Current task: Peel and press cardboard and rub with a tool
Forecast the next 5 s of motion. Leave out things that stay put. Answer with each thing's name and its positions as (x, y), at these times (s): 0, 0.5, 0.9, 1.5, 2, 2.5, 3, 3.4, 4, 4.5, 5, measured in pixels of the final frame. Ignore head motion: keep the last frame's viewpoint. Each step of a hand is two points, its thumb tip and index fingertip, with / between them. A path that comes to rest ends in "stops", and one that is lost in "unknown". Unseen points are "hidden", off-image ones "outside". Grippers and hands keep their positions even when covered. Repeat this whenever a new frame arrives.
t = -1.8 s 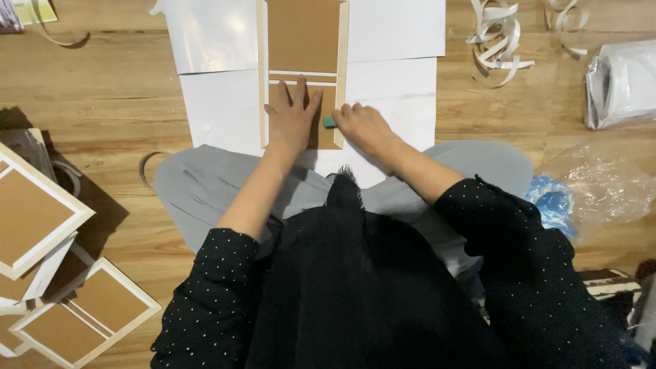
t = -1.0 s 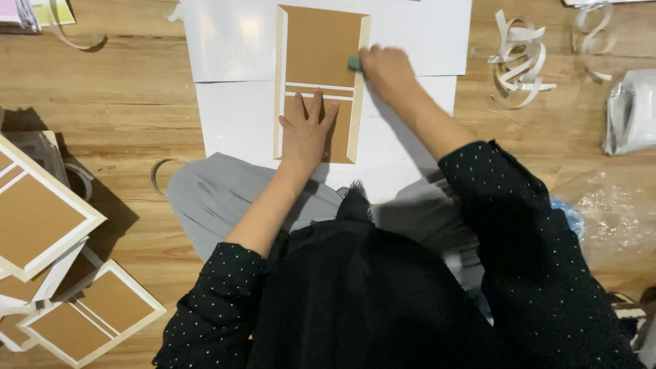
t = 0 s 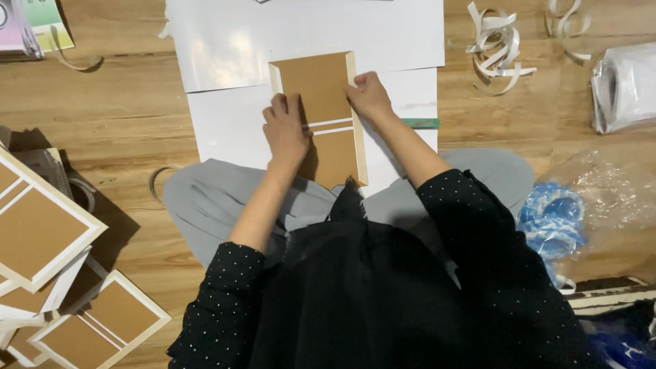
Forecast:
brown cardboard panel with white edges: (320, 123) (317, 126) (325, 131) stops
left hand: (309, 136)/(295, 97) (268, 77)/(265, 84) (281, 72)/(280, 65) (286, 70)/(284, 66) (290, 70)/(289, 63) (293, 71)/(292, 60) (292, 71)/(290, 61) (290, 71)/(286, 58) (287, 82)/(290, 60) (294, 88)/(300, 64) (303, 87)/(308, 64)
right hand: (349, 90)/(354, 87) (352, 73)/(353, 68) (291, 57)/(285, 64) (299, 60)/(294, 60) (301, 58)/(296, 55) (305, 56)/(299, 55) (305, 57)/(301, 56) (323, 33)/(322, 31) (368, 62)/(377, 23) (342, 86)/(339, 64) (346, 78)/(337, 69)

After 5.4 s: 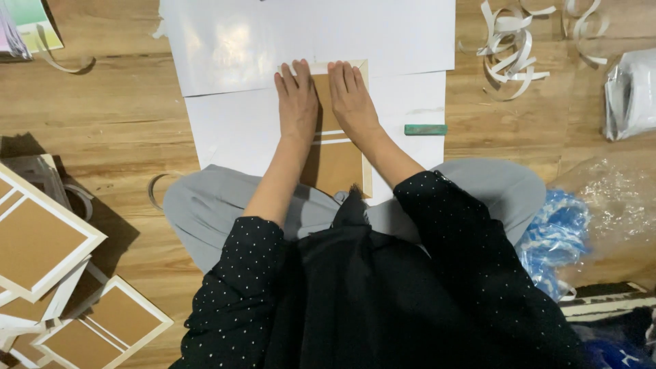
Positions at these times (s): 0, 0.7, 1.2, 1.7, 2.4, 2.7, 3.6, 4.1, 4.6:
brown cardboard panel with white edges: (328, 131) (333, 131) (284, 85) (283, 81) (283, 80) (281, 91) (270, 140) (188, 22) (316, 110)
small green rubbing tool: (425, 129) (430, 127) (433, 126) (355, 120) (344, 119) (372, 139) (425, 145) stops
left hand: (305, 82)/(302, 58) (295, 109)/(284, 93) (301, 43)/(322, 11) (313, 122)/(320, 63) (313, 112)/(323, 55) (309, 115)/(302, 46) (287, 122)/(259, 91) (136, 16)/(131, 12) (324, 160)/(336, 157)
right hand: (344, 80)/(334, 59) (366, 55)/(374, 62) (416, 116)/(425, 97) (364, 123)/(355, 110) (360, 115)/(351, 117) (372, 142)/(373, 133) (345, 140)/(358, 140) (363, 98)/(362, 106) (376, 93)/(383, 82)

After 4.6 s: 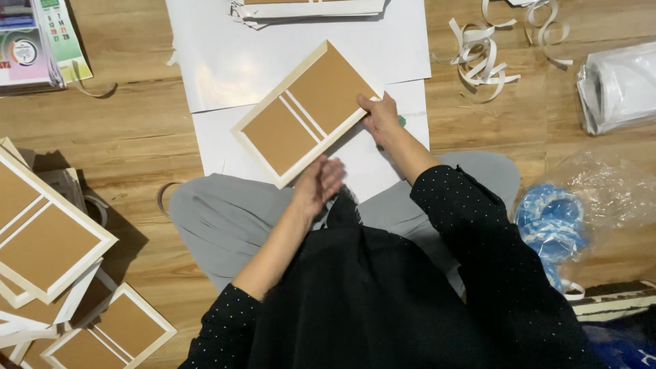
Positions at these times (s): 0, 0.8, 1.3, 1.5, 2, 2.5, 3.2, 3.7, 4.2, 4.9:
brown cardboard panel with white edges: (305, 115) (303, 142) (306, 144) (305, 146) (308, 146) (308, 148) (312, 142) (312, 139) (308, 133) (307, 137)
left hand: (314, 158)/(326, 156) (284, 85)/(282, 77) (285, 88)/(283, 77) (285, 87)/(285, 74) (289, 88)/(286, 73) (291, 89)/(287, 77) (280, 91)/(283, 73) (294, 101)/(299, 75) (297, 94)/(306, 75) (280, 113)/(269, 89)
right hand: (356, 96)/(363, 88) (310, 82)/(306, 70) (298, 77)/(285, 70) (298, 63)/(301, 68) (304, 75)/(296, 71) (300, 75)/(292, 71) (396, 68)/(395, 39) (332, 110)/(334, 82) (338, 96)/(330, 81) (351, 86)/(349, 84)

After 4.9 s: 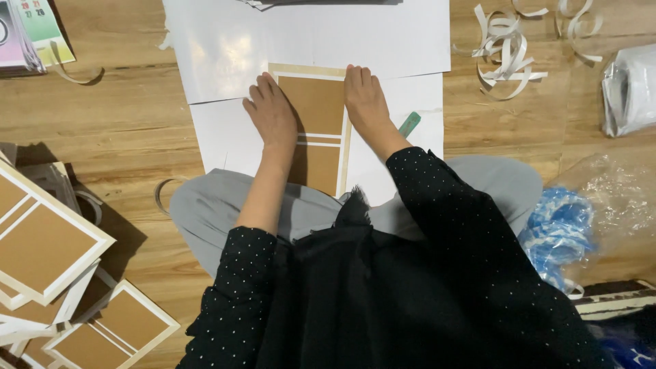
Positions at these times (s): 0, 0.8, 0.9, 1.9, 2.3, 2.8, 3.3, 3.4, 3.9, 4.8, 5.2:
brown cardboard panel with white edges: (308, 135) (271, 96) (271, 98) (268, 86) (255, 108) (255, 108) (255, 108) (255, 108) (291, 114) (52, 211) outside
small green rubbing tool: (408, 126) (400, 133) (386, 116) (336, 133) (351, 163) stops
left hand: (277, 103)/(265, 77) (291, 58)/(298, 21) (307, 112)/(307, 58) (305, 120)/(303, 61) (546, 291)/(557, 254) (527, 286)/(546, 230) (434, 269)/(443, 258) (337, 144)/(338, 130) (222, 115)/(212, 113) unknown
right hand: (356, 78)/(353, 75) (410, 118)/(396, 121) (390, 117)/(387, 109) (347, 136)/(343, 130) outside/(431, 0) unknown

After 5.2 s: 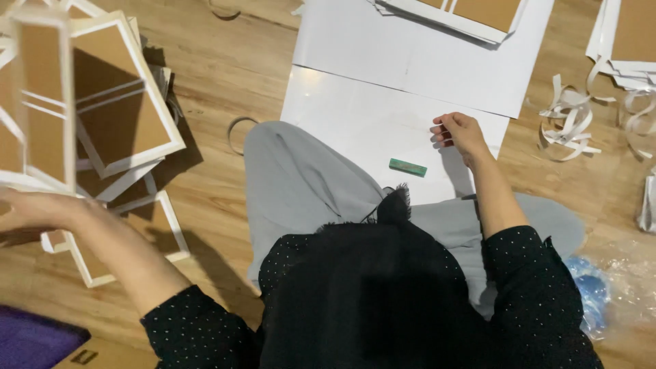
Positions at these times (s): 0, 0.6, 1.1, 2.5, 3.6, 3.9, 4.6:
brown cardboard panel with white edges: (43, 103) (135, 95) stops
brown cardboard panel with white edges: (451, 9) (451, 9) (443, 7) (397, 78) (400, 83) (409, 85) (401, 92)
white tape backing strip: hidden hidden hidden (403, 39) (612, 74) hidden hidden
left hand: (14, 182)/(2, 208) (385, 21)/(399, 5) (373, 29)/(388, 21) (350, 56)/(347, 39) (345, 57)/(341, 39) (354, 55)/(353, 37) (386, 83)/(400, 50)
right hand: (443, 119)/(435, 126) (417, 126)/(419, 119) (428, 111)/(429, 107) (363, 44)/(362, 41) outside (472, 71)/(488, 35) (429, 85)/(431, 63)

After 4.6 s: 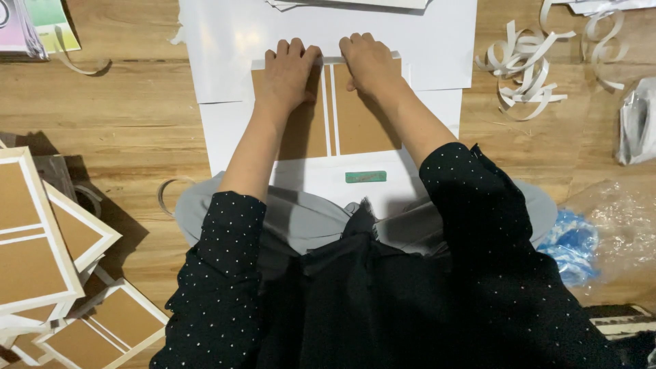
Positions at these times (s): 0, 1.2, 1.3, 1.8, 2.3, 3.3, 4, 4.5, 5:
brown cardboard panel with white edges: (329, 109) (329, 109) (331, 109) (331, 111) (332, 116) (306, 41) (338, 124) (350, 123) (356, 125)
left hand: (311, 96)/(313, 55) (260, 107)/(255, 77) (260, 106)/(256, 73) (320, 100)/(327, 67) (303, 92)/(288, 70) (281, 90)/(287, 93) (268, 100)/(268, 98) (279, 114)/(276, 101) (286, 114)/(281, 104)
right hand: (361, 82)/(354, 59) (394, 80)/(392, 53) (398, 80)/(397, 52) (345, 94)/(337, 67) (401, 106)/(410, 84) (435, 82)/(389, 79) (399, 88)/(418, 66) (291, 98)/(288, 108) (298, 93)/(292, 97)

